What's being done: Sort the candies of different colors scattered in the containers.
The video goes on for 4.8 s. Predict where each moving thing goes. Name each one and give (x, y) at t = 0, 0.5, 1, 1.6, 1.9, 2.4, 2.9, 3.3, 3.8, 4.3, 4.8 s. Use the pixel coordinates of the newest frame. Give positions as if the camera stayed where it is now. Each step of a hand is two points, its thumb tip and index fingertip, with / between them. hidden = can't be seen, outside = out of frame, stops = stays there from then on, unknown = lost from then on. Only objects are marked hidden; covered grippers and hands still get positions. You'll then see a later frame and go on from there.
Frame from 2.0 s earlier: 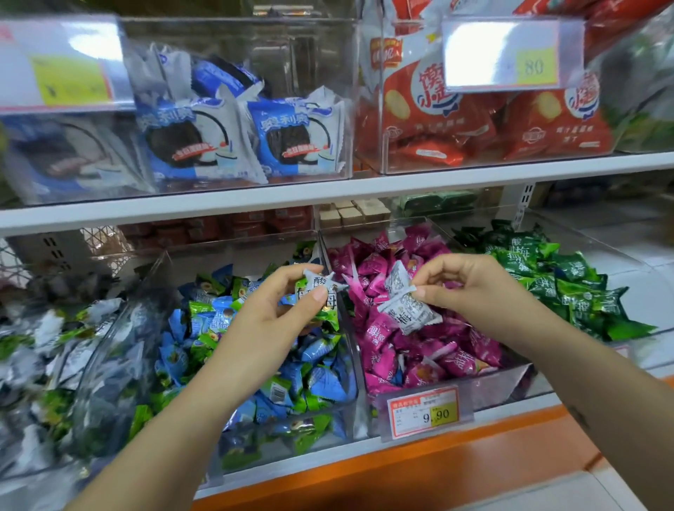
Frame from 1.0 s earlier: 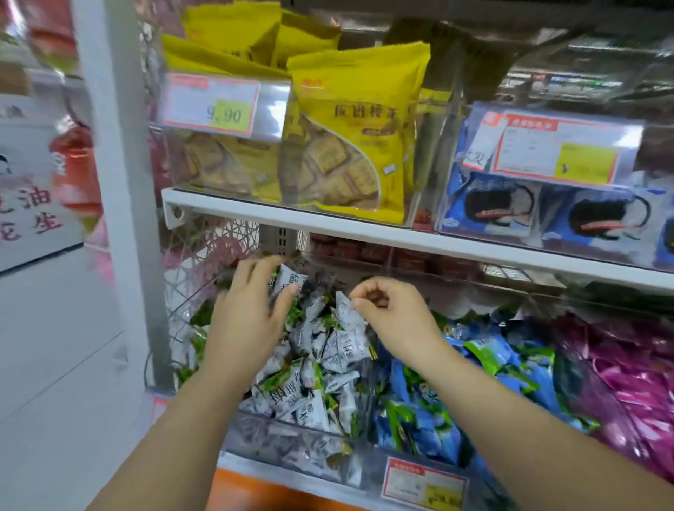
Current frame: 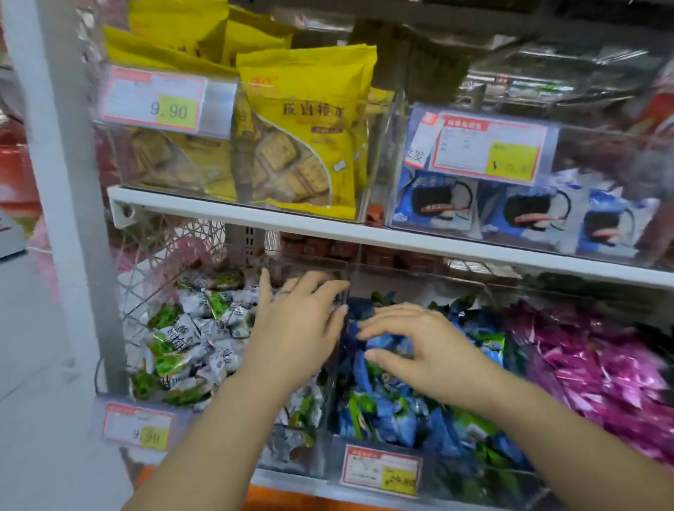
white and green wrapped candy: hidden hidden hidden (651, 401) (646, 397) (592, 378) (577, 367) (456, 315) hidden hidden hidden
blue and green wrapped candy: hidden hidden (603, 466) (603, 466) (607, 450) (613, 423) (618, 398) (502, 349) (406, 336) (392, 339) (392, 339)
left hand: (345, 301)/(349, 274) (550, 370)/(543, 360) (583, 386)/(575, 377) (591, 395)/(611, 369) (650, 411)/(667, 375) (596, 390)/(601, 362) (582, 378)/(585, 350) (453, 326)/(476, 300) (319, 299)/(302, 270) (327, 296)/(305, 276) (509, 344)/(510, 320)
right hand: (358, 345)/(345, 329) (628, 369)/(624, 366) (588, 431)/(566, 427) (667, 390)/(660, 389) (663, 387)/(665, 388) (585, 424)/(574, 471) (652, 386)/(625, 385) (520, 350)/(520, 342) (409, 342)/(407, 315) (415, 337)/(408, 309) (589, 362)/(571, 354)

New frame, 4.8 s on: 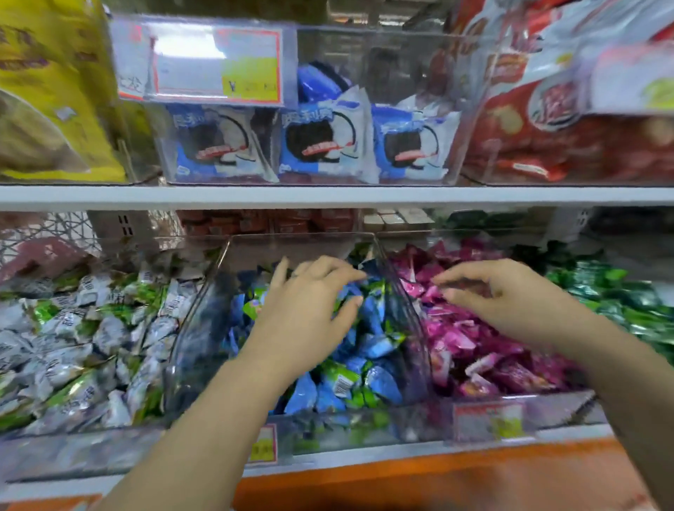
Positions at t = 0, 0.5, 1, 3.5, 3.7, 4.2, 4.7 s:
white and green wrapped candy: hidden hidden hidden (435, 294) (433, 294) (432, 291) (423, 283)
left hand: (361, 289)/(367, 264) (432, 319)/(440, 307) (438, 317)/(439, 315) (443, 301)/(448, 270) (442, 302)/(447, 271) (439, 298)/(440, 264) (424, 285)/(423, 255)
right hand: (438, 291)/(423, 287) (491, 371)/(498, 411) (472, 322)/(442, 347) (459, 427)/(424, 394) (468, 414)/(432, 369) (469, 313)/(455, 312) (458, 364)/(438, 353)

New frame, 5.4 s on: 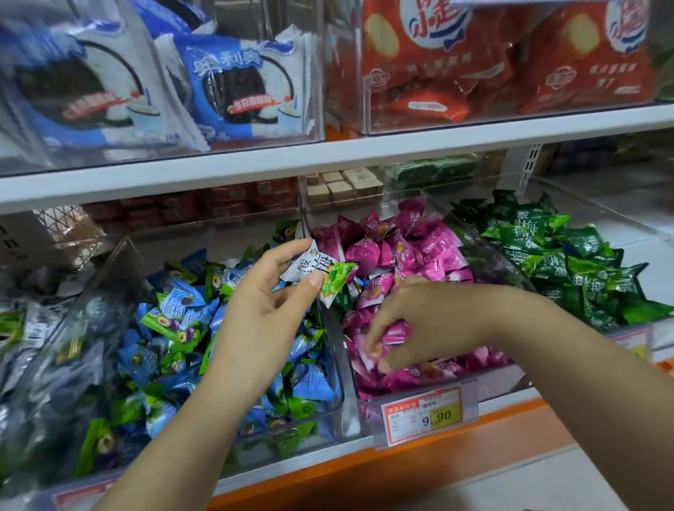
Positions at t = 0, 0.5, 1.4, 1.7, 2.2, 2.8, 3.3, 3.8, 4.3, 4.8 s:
white and green wrapped candy: (320, 271) (309, 265) (289, 264) (311, 263) (331, 271) (313, 265) (263, 267) (276, 273) (260, 271) (88, 340)
dark green wrapped candy: (347, 296) (347, 296) (375, 285) (501, 230) (513, 232) hidden hidden hidden hidden hidden
white and green wrapped candy: hidden hidden hidden hidden hidden hidden hidden (345, 297) (350, 271) (128, 304)
left hand: (323, 272)/(321, 237) (315, 267)/(311, 233) (285, 260)/(299, 230) (309, 257)/(323, 227) (327, 263)/(341, 235) (307, 262)/(321, 234) (265, 262)/(273, 235) (276, 268)/(291, 243) (265, 267)/(274, 241) (126, 325)/(149, 274)
right hand: (368, 365)/(358, 352) (356, 300)/(347, 277) (375, 281)/(369, 273) (501, 229)/(504, 217) (509, 252)/(495, 240) (499, 218)/(484, 197) (360, 305)/(336, 301) (357, 298)/(336, 296) (356, 280)/(340, 280) (137, 314)/(120, 294)

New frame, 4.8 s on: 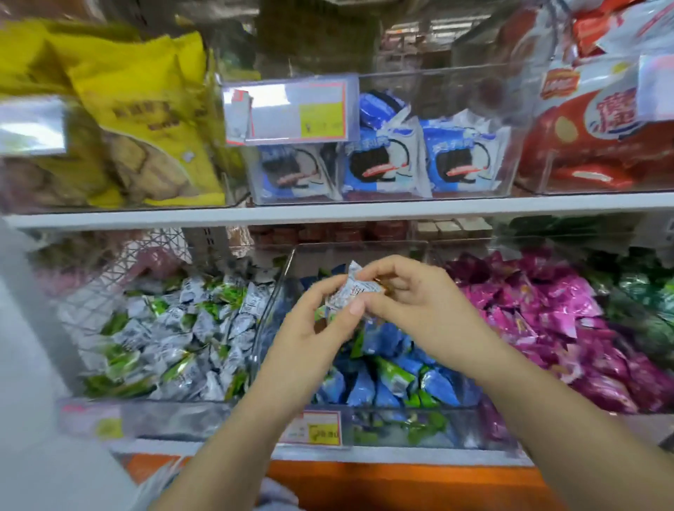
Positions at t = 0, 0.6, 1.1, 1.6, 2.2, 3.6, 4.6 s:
white and green wrapped candy: hidden hidden hidden hidden hidden (509, 295) (508, 280)
left hand: (368, 298)/(358, 272) (241, 339)/(256, 300) (328, 282)/(332, 263) (472, 303)/(475, 300) (468, 304)/(479, 302) (472, 305)/(482, 302) (492, 292)/(489, 255)
right hand: (357, 295)/(354, 280) (328, 291)/(318, 284) (453, 268)/(446, 265) (478, 298)/(469, 273) (505, 355)/(479, 343) (492, 320)/(473, 316) (514, 264)/(518, 267)

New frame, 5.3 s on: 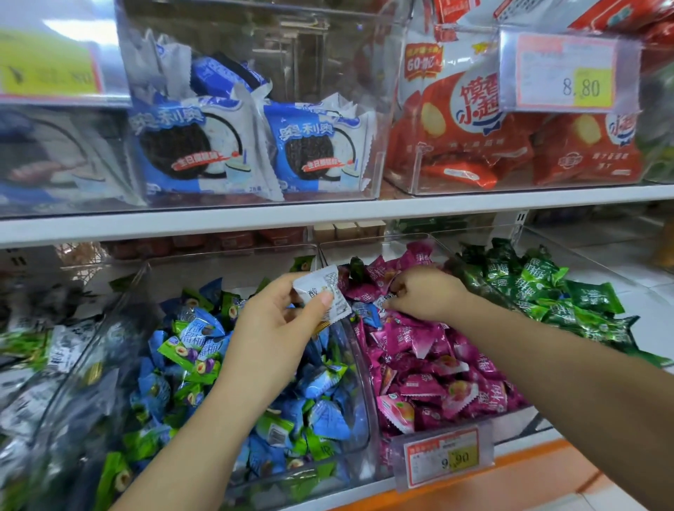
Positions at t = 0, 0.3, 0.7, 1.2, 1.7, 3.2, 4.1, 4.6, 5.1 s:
white and green wrapped candy: (322, 294) (319, 300) (309, 301) (319, 307) (305, 298) hidden hidden hidden hidden
white and green wrapped candy: hidden (383, 309) (396, 301) (338, 313) (282, 293) hidden hidden hidden hidden
dark green wrapped candy: (357, 271) (357, 271) (357, 271) (357, 271) (357, 271) (357, 271) (357, 271) (365, 272) (484, 255)
left hand: (330, 293)/(336, 282) (329, 299)/(336, 283) (313, 290)/(302, 267) (346, 292)/(341, 281) (299, 289)/(289, 265) outside (287, 309)/(296, 277) (345, 311)/(359, 302) (343, 309)/(357, 301)
right hand: (382, 300)/(397, 297) (380, 317)/(387, 299) (397, 307)/(392, 292) (337, 348)/(340, 298) (348, 315)/(346, 294) (66, 373)/(61, 349) (372, 273)/(363, 264) (361, 274)/(353, 273) (479, 252)/(468, 245)

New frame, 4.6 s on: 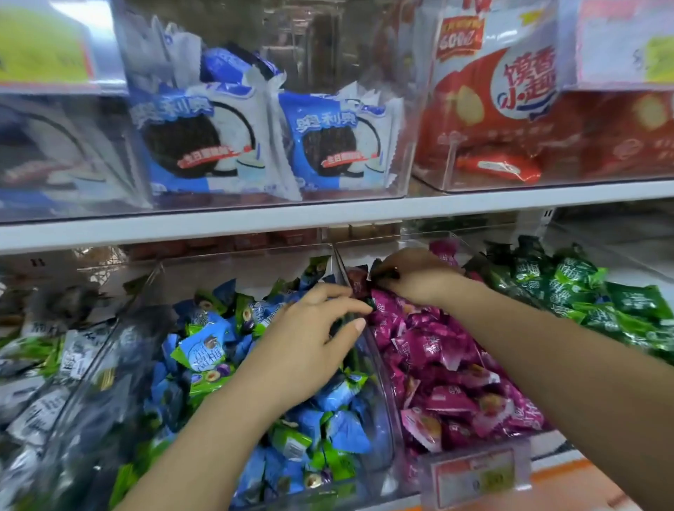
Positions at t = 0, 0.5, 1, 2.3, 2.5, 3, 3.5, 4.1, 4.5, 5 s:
dark green wrapped candy: (383, 273) (515, 256) (534, 250) hidden hidden hidden hidden hidden hidden hidden
dark green wrapped candy: hidden hidden hidden (360, 280) (360, 280) (363, 284) (364, 282) (368, 272) (483, 279) hidden
left hand: (365, 317)/(379, 306) (362, 315)/(377, 306) (364, 316)/(379, 305) (363, 320)/(386, 308) (363, 322)/(384, 308) (361, 324)/(383, 311) (358, 321)/(379, 307) (357, 321)/(378, 305) (357, 306)/(376, 304) (366, 315)/(378, 304)
right hand: (379, 276)/(370, 274) (509, 252)/(496, 245) (532, 256)/(524, 256) (415, 286)/(416, 284) (362, 292)/(350, 254) (363, 304)/(352, 274) (365, 293)/(349, 277) (374, 275)/(358, 254) (487, 277)/(495, 250) (567, 273)/(561, 251)

